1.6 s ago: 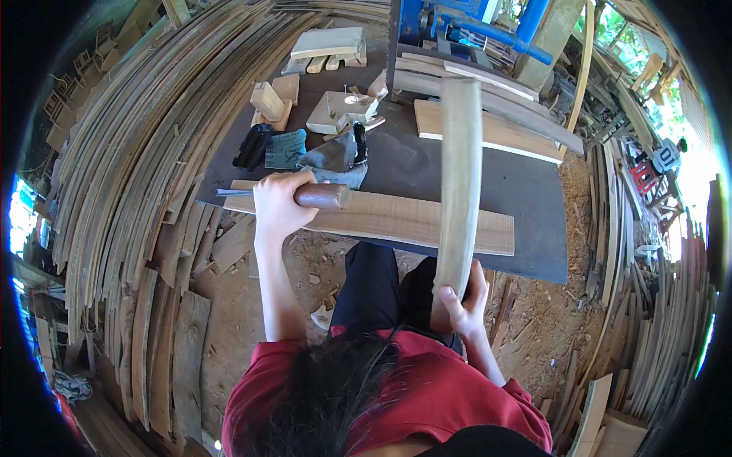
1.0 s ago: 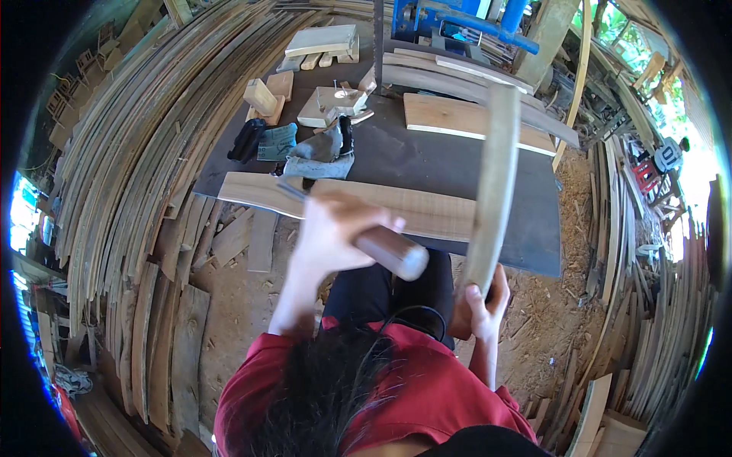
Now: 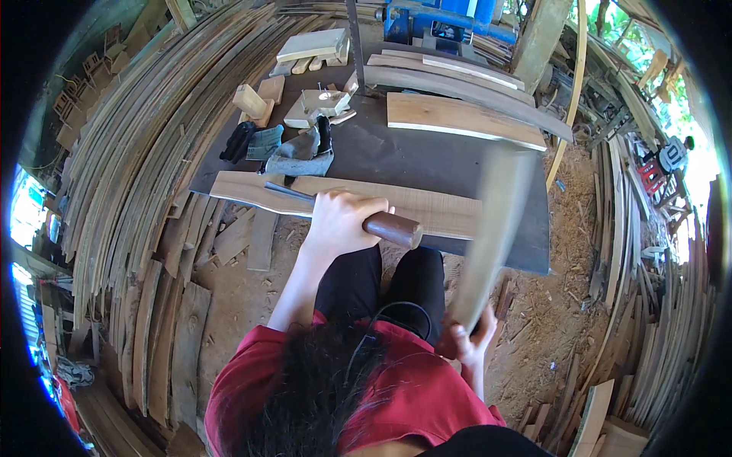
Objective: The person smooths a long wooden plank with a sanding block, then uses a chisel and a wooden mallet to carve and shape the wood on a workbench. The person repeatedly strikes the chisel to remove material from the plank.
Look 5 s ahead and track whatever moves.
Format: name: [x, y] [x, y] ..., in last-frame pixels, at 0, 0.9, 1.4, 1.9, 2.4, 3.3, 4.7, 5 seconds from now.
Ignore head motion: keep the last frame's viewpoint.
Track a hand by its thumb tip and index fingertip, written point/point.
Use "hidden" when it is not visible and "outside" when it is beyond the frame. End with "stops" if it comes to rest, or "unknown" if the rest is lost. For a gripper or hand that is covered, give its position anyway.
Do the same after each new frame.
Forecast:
wooden-handled chisel: [341, 213] [315, 201] [300, 199] [290, 195] [278, 189] [252, 184] [491, 234] [478, 226]
curved wooden mallet stick: [492, 242] [506, 227] [515, 265] [456, 233] [362, 204] [332, 210] [565, 309] [576, 324]
left hand: [384, 219]/[381, 215] [355, 205]/[352, 201] [345, 196]/[331, 198] [332, 191]/[321, 193] [314, 186]/[303, 187] [283, 176]/[272, 181] [531, 263]/[533, 254] [522, 255]/[524, 246]
right hand: [453, 327]/[461, 301] [438, 309]/[453, 284] [414, 307]/[430, 285] [396, 300]/[418, 273] [371, 292]/[391, 260] [353, 285]/[369, 255] [544, 337]/[539, 324] [555, 339]/[544, 326]

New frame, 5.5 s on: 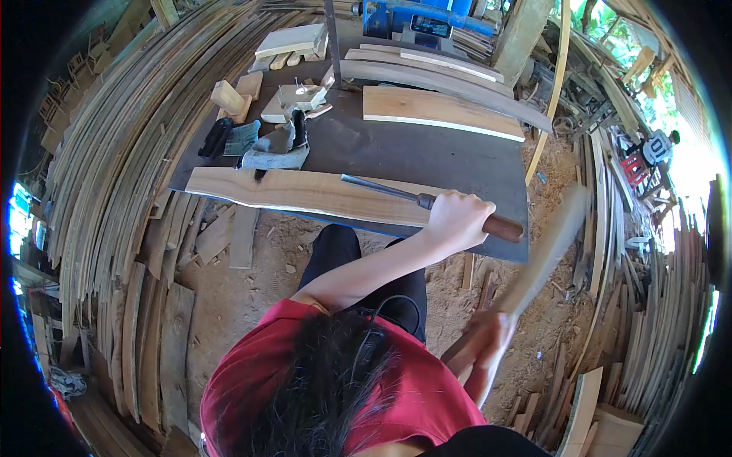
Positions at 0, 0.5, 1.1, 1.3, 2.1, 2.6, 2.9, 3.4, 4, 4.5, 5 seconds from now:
wooden-handled chisel: [431, 203] [396, 188] [362, 179] [362, 181] [488, 246] [471, 226] [435, 214] [411, 205] [391, 194] [364, 188] [349, 182]
curved wooden mallet stick: [530, 280] [491, 264] [503, 266] [486, 251] [588, 338] [574, 322] [575, 318] [559, 306] [488, 269] [472, 259] [467, 257]
left hand: [478, 225]/[478, 220] [449, 205]/[449, 200] [414, 192]/[416, 184] [414, 195]/[416, 186] [528, 279]/[532, 268] [515, 258]/[517, 243] [482, 237]/[483, 229] [462, 226]/[464, 216] [446, 215]/[448, 204] [422, 205]/[423, 193] [407, 197]/[408, 188]
right hand: [500, 315]/[503, 300] [469, 308]/[473, 294] [479, 297]/[482, 284] [456, 296]/[460, 282] [570, 348]/[569, 335] [552, 336]/[543, 324] [566, 334]/[545, 323] [532, 323]/[520, 310] [473, 318]/[477, 303] [455, 311]/[467, 292] [451, 312]/[462, 291]

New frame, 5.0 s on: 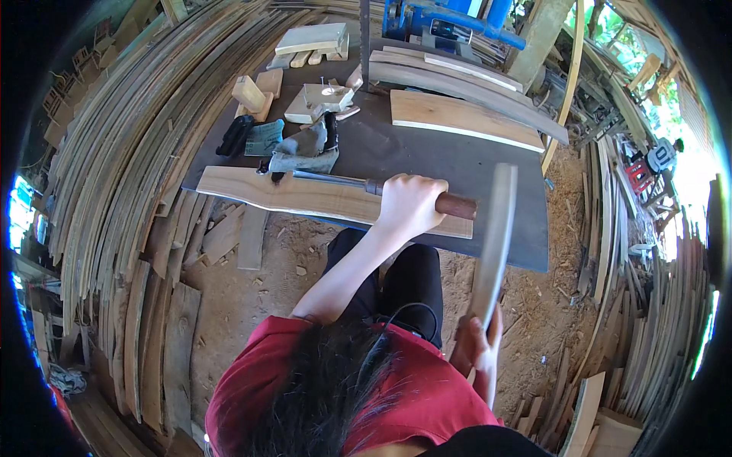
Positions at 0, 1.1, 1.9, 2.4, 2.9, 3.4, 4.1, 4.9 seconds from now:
wooden-handled chisel: [380, 189] [508, 254] [495, 241] [477, 233] [448, 215] [414, 205] [390, 199] [354, 199]
curved wooden mallet stick: [492, 265] [608, 344] [585, 333] [543, 306] [530, 291] [533, 295] [499, 263] [507, 250]
left hand: [437, 206]/[439, 196] [549, 289]/[556, 270] [535, 270]/[536, 261] [519, 259]/[521, 252] [494, 241]/[497, 233] [470, 224]/[470, 214] [455, 219]/[452, 210] [416, 221]/[415, 205]
right hand: [476, 319]/[485, 298] [590, 359]/[596, 345] [562, 355]/[555, 336] [527, 339]/[518, 325] [515, 331]/[509, 318] [519, 322]/[518, 309] [491, 315]/[483, 300] [476, 301]/[474, 284]

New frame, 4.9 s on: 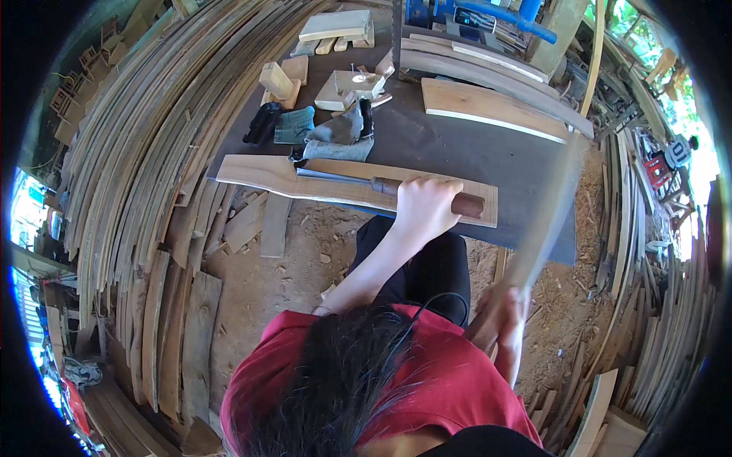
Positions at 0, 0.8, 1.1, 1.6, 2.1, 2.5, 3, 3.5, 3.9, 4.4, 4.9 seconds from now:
wooden-handled chisel: [389, 187] [360, 184] [344, 181] [330, 180] [311, 172] [300, 169] [288, 165] [368, 191] [505, 237] [496, 212] [505, 222]
curved wooden mallet stick: [538, 242] [537, 238] [518, 221] [522, 207] [491, 187] [495, 166] [432, 177] [522, 212] [613, 291] [614, 307] [613, 313]
left hand: [450, 211]/[450, 194] [422, 201]/[422, 192] [409, 196]/[409, 187] [395, 190]/[395, 182] [376, 176]/[375, 172] [364, 170]/[362, 166] [357, 164]/[349, 160] [453, 204]/[420, 197] [551, 291]/[557, 268] [551, 260]/[542, 232] [548, 260]/[553, 234]
right hand: [508, 292]/[504, 275] [505, 281]/[510, 259] [496, 279]/[507, 253] [494, 263]/[498, 243] [456, 260]/[465, 236] [451, 252]/[466, 224] [425, 247]/[439, 226] [503, 266]/[514, 246] [587, 312]/[600, 304] [587, 330]/[592, 314] [588, 336]/[589, 324]

